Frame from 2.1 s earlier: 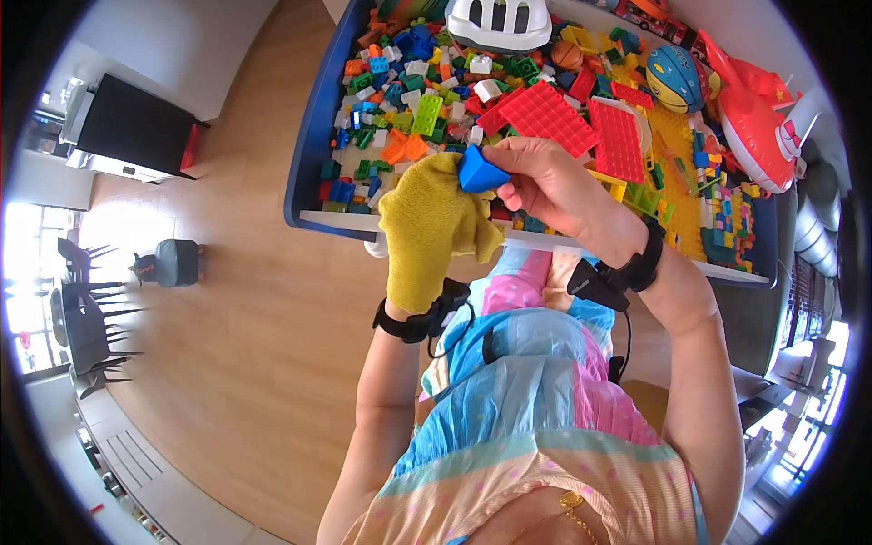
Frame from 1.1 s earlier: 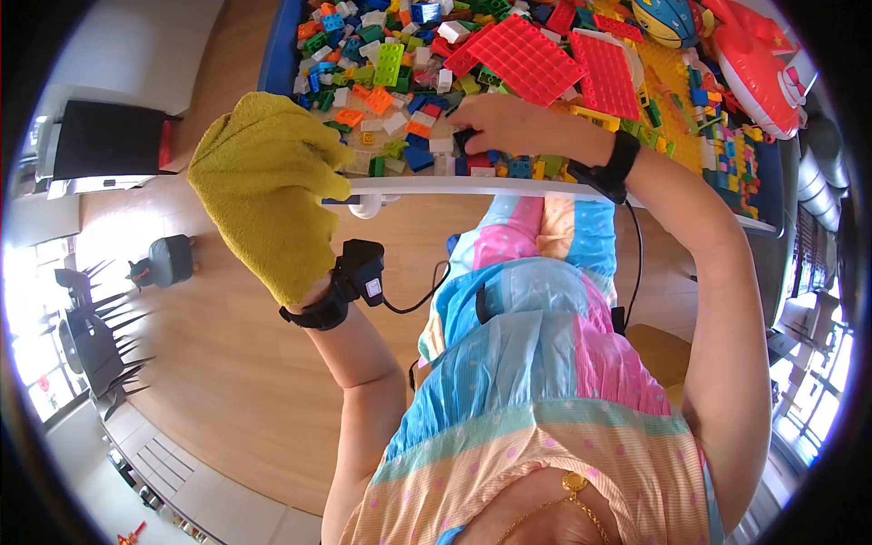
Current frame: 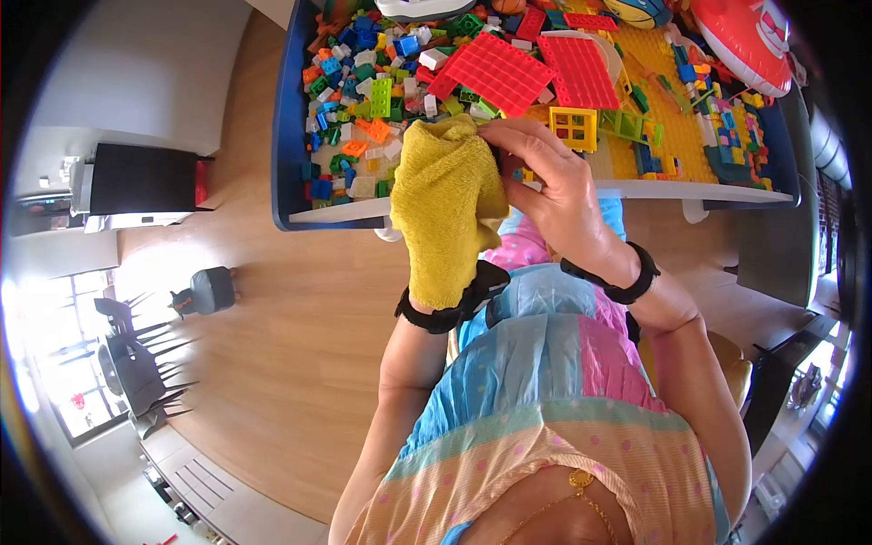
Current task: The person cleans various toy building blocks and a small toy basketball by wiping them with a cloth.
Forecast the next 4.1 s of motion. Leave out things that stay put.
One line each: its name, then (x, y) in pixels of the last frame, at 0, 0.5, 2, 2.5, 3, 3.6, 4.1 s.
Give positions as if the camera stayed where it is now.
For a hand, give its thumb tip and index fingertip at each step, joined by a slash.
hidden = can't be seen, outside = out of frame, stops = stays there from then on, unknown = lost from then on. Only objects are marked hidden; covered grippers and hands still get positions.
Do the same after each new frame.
yellow cloth: (446, 204) (468, 201) (483, 206) (483, 207) (489, 196) (494, 207) (491, 198)
dark navy block: (475, 131) (531, 154) (563, 164) (560, 162) (566, 149) (563, 149) (571, 146)
left hand: (503, 194)/(487, 147) (537, 188)/(525, 127) (534, 204)/(528, 145) (531, 207)/(536, 155) (562, 189)/(545, 141) (543, 196)/(534, 147) (546, 189)/(546, 143)
right hand: (503, 183)/(486, 137) (531, 183)/(535, 132) (569, 173)/(547, 138) (570, 167)/(546, 135) (590, 145)/(546, 129) (574, 158)/(557, 123) (593, 152)/(566, 136)

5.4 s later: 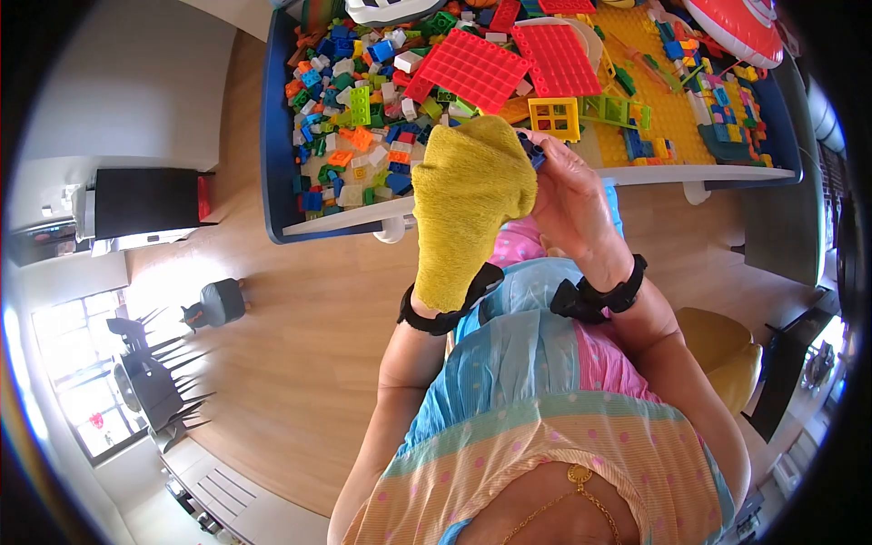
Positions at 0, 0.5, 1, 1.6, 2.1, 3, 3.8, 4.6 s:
yellow cloth: (466, 204) (451, 205) (482, 204) (472, 196) (391, 215) (321, 210) (400, 206) (421, 211)
dark navy block: (531, 151) (518, 158) hidden hidden (408, 168) hidden hidden hidden
small red block: hidden hidden (448, 140) (448, 140) (448, 141) (447, 143) hidden (466, 147)
left hand: (517, 190)/(503, 143) (514, 169)/(495, 142) (520, 201)/(522, 166) (496, 180)/(484, 135) (433, 174)/(403, 150) (344, 181)/(339, 164) (436, 171)/(418, 149) (484, 187)/(453, 159)
right hand: (552, 139)/(519, 131) (548, 140)/(519, 136) (538, 149)/(523, 149) (503, 162)/(501, 139) (420, 182)/(411, 153) (446, 146)/(443, 133) (413, 141)/(401, 136) (472, 134)/(460, 140)

